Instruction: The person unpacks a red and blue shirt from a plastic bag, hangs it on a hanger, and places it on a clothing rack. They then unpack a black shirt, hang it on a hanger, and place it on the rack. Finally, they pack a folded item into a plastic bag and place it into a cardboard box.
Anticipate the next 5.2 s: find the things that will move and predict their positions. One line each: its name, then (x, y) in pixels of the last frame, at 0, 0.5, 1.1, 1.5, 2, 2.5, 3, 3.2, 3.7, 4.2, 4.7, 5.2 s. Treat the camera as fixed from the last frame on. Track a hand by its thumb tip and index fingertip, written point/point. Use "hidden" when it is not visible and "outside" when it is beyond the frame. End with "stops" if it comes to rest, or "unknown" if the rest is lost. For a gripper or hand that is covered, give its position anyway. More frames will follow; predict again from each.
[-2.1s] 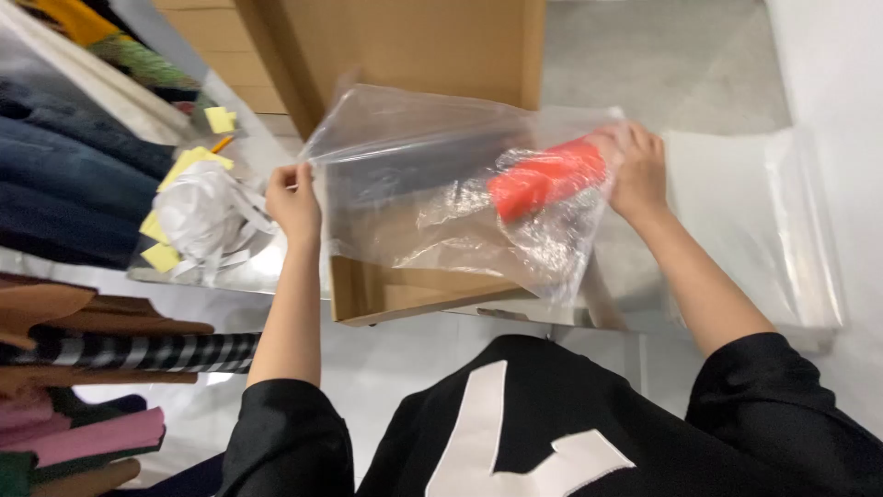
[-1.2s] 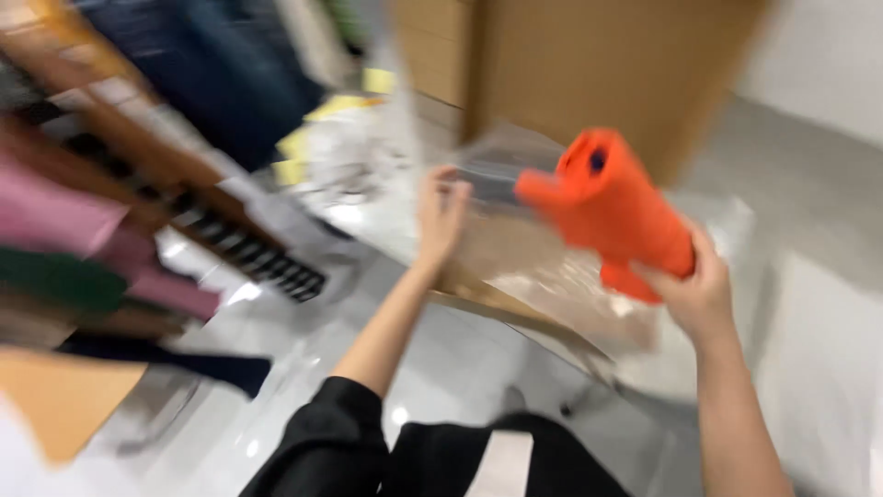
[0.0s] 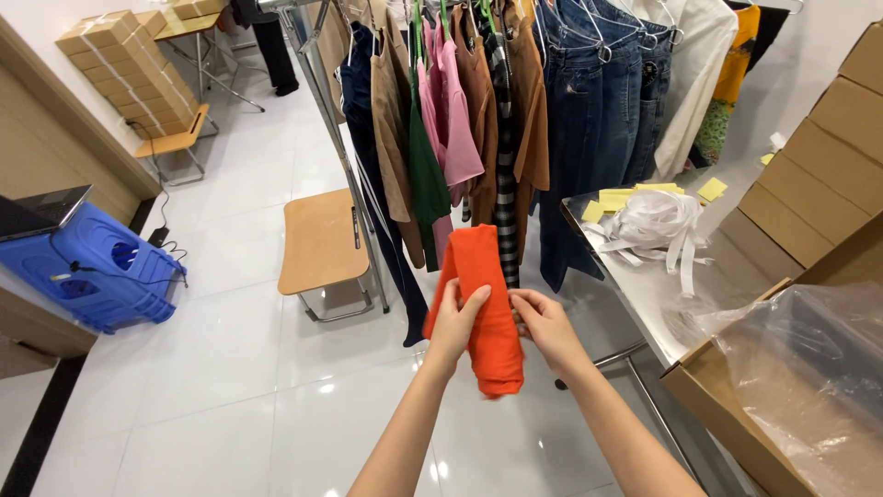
orange-red polo shirt with navy collar: (483, 309) (481, 333) (468, 349) (497, 356) (498, 349) (488, 356) (486, 377) (487, 364) (495, 287) (502, 185) (507, 139) (501, 143)
left hand: (491, 284)/(476, 277) (473, 287)/(476, 285) (450, 304)/(472, 304) (483, 330)/(488, 310) (493, 323)/(495, 313) (495, 350)/(484, 337) (497, 364)/(492, 333) (482, 347)/(479, 314) (488, 256)/(489, 244) (498, 138)/(499, 133) (500, 101)/(499, 98) (495, 95)/(491, 92)
right hand: (511, 299)/(499, 294) (490, 306)/(475, 317) (485, 331)/(477, 333) (516, 326)/(510, 334) (519, 332)/(509, 335) (497, 341)/(499, 340) (513, 321)/(502, 317) (507, 303)/(497, 297) (515, 236)/(509, 229) (532, 137)/(526, 130) (510, 35)/(524, 45) (496, 50)/(516, 47)

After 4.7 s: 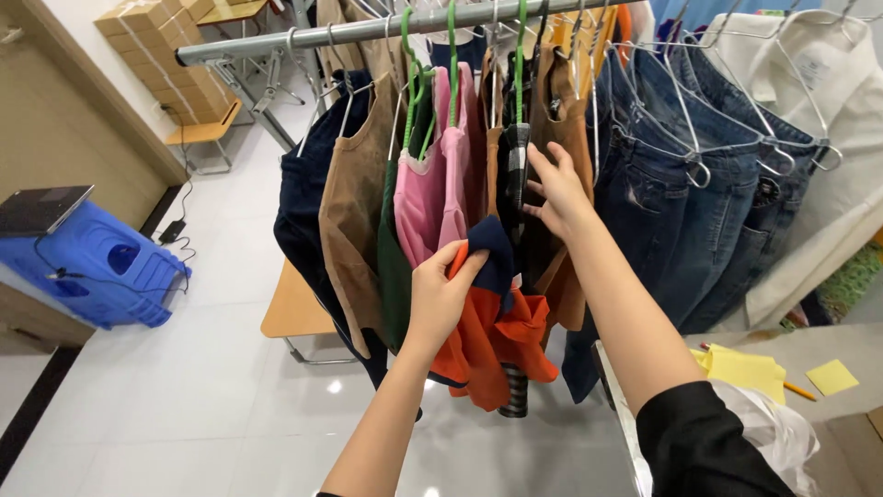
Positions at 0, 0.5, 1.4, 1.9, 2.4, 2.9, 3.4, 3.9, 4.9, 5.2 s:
orange-red polo shirt with navy collar: (486, 320) (472, 329) (474, 369) outside outside outside outside outside outside outside
black plastic hanger: (535, 104) (541, 106) (584, 233) (416, 392) outside outside outside outside outside outside
left hand: (483, 257)/(485, 247) (476, 249)/(474, 238) (485, 299)/(483, 285) (377, 438)/(377, 440) outside outside outside outside outside outside
right hand: (525, 139)/(552, 142) (507, 147)/(545, 134) (530, 345)/(523, 305) (451, 415)/(439, 387) (400, 462)/(378, 487) (425, 463)/(445, 490) (400, 479)/outside (387, 483)/outside outside outside

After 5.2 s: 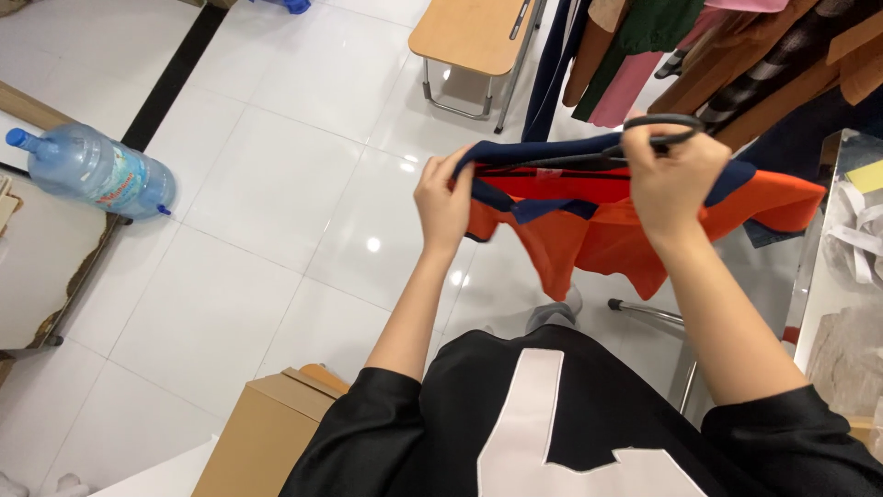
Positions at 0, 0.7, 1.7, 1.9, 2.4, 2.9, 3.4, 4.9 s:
orange-red polo shirt with navy collar: (586, 224) (524, 215) (494, 244) (484, 240) (474, 231) (479, 248) (476, 243) (720, 208)
black plastic hanger: (607, 159) (576, 145) (511, 155) (503, 161) (471, 175) (474, 175) (478, 172) outside
left hand: (468, 165)/(472, 144) (498, 159)/(485, 135) (445, 167)/(441, 163) (436, 182)/(437, 177) (409, 183)/(406, 181) (410, 180)/(410, 179) (416, 191)/(412, 187) outside
right hand: (650, 128)/(647, 157) (611, 120)/(596, 95) (629, 165)/(626, 171) (676, 132)/(675, 151) (583, 213)/(571, 223) (584, 220)/(577, 230) (593, 188)/(592, 193) outside

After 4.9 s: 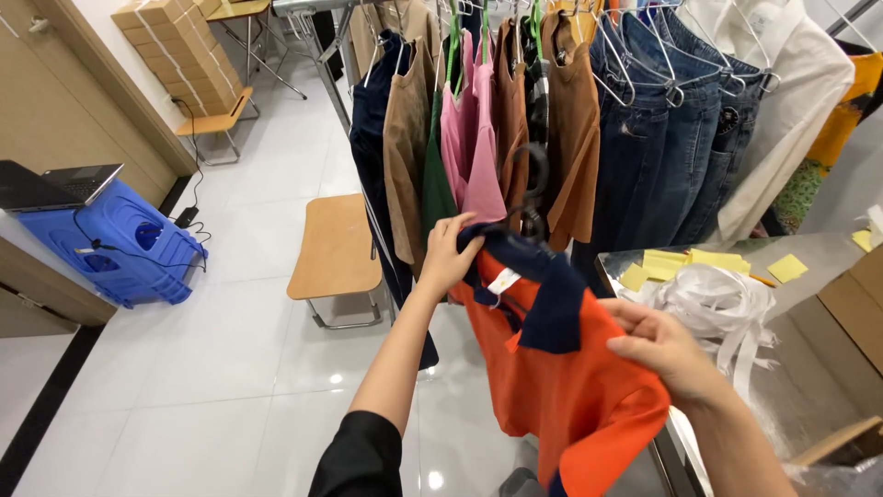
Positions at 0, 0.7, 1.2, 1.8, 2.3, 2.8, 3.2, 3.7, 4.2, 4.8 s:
orange-red polo shirt with navy collar: (552, 352) (653, 212) (589, 112) (533, 72) (545, 89) (594, 251) stops
black plastic hanger: (530, 228) (640, 127) (592, 78) (553, 1) hidden hidden hidden hidden hidden hidden
left hand: (481, 237)/(476, 215) (557, 123)/(565, 123) (536, 163)/(526, 152) (535, 140)/(526, 132) (540, 166)/(541, 156) (617, 323)/(629, 330) (700, 440)/(708, 436) (754, 486)/(739, 480) (687, 409)/(686, 421) (731, 472)/(699, 474)
right hand: (606, 346)/(580, 310) (743, 234)/(720, 204) (607, 168)/(606, 146) (548, 72)/(551, 55) (550, 184)/(555, 172) (611, 413)/(619, 411) outside outside outside outside

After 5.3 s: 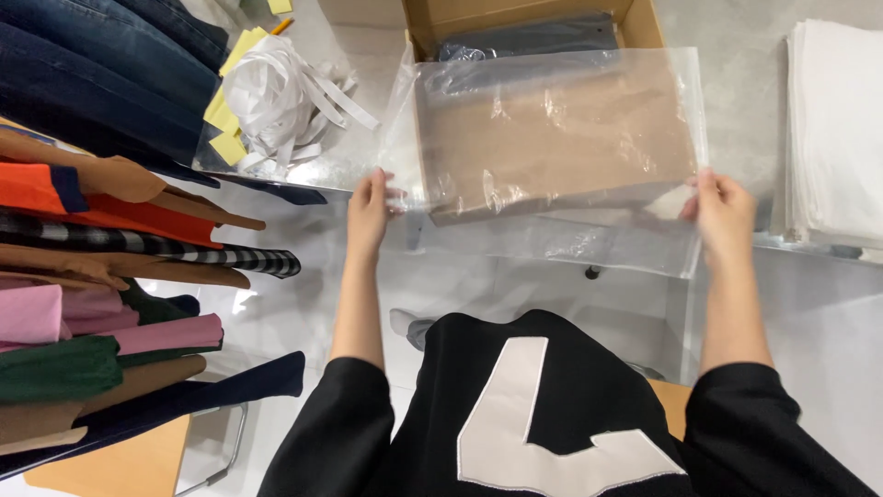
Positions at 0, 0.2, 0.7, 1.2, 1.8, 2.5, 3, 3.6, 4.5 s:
clear plastic bag: (541, 159) (544, 168) (549, 194) (542, 193) (523, 187) (509, 195) (507, 208) (511, 206) (507, 196)
left hand: (377, 169)/(395, 178) (379, 182)/(385, 193) (388, 196)/(386, 191) (379, 191)/(371, 178) (352, 185)/(356, 184) (367, 187)/(369, 175) (344, 201)/(354, 205) (333, 205)/(348, 212) (319, 200)/(328, 228)
right hand: (705, 167)/(687, 182) (707, 178)/(707, 184) (705, 190)/(684, 192) (694, 176)/(690, 181) (666, 149)/(662, 149) (633, 139)/(631, 138) (642, 144)/(639, 145) (658, 142)/(649, 154) (689, 104)/(673, 124)

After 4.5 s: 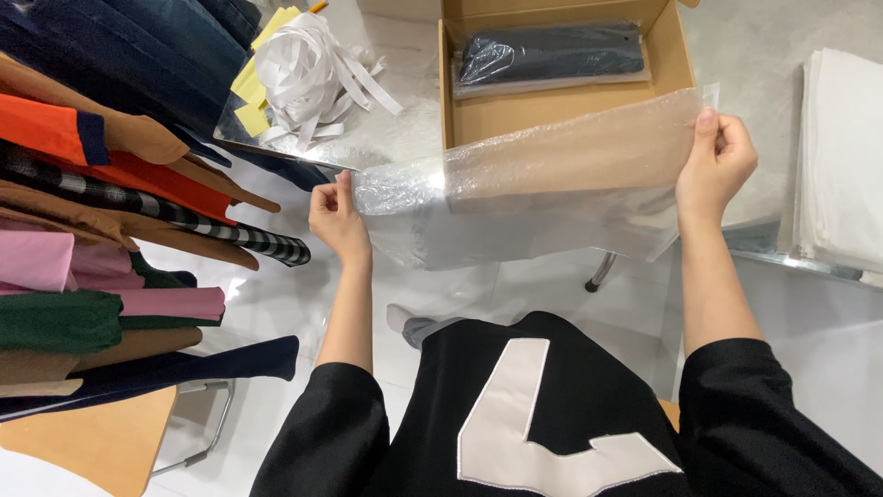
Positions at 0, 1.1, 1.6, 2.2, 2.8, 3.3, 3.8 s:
clear plastic bag: (524, 186) (477, 117) (490, 148) (524, 161) (550, 174) (587, 113) (563, 184)
left hand: (342, 171)/(347, 201) (369, 119)/(381, 125) (370, 146)/(375, 126) (424, 194)/(423, 191) (394, 125)/(402, 159) (426, 83)/(417, 45) (450, 189)/(444, 188)
right hand: (710, 108)/(692, 128) (634, 179)/(631, 180) (610, 188)/(611, 174) (646, 177)/(673, 144) (732, 107)/(739, 99) (762, 77)/(846, 1) (679, 152)/(708, 125)

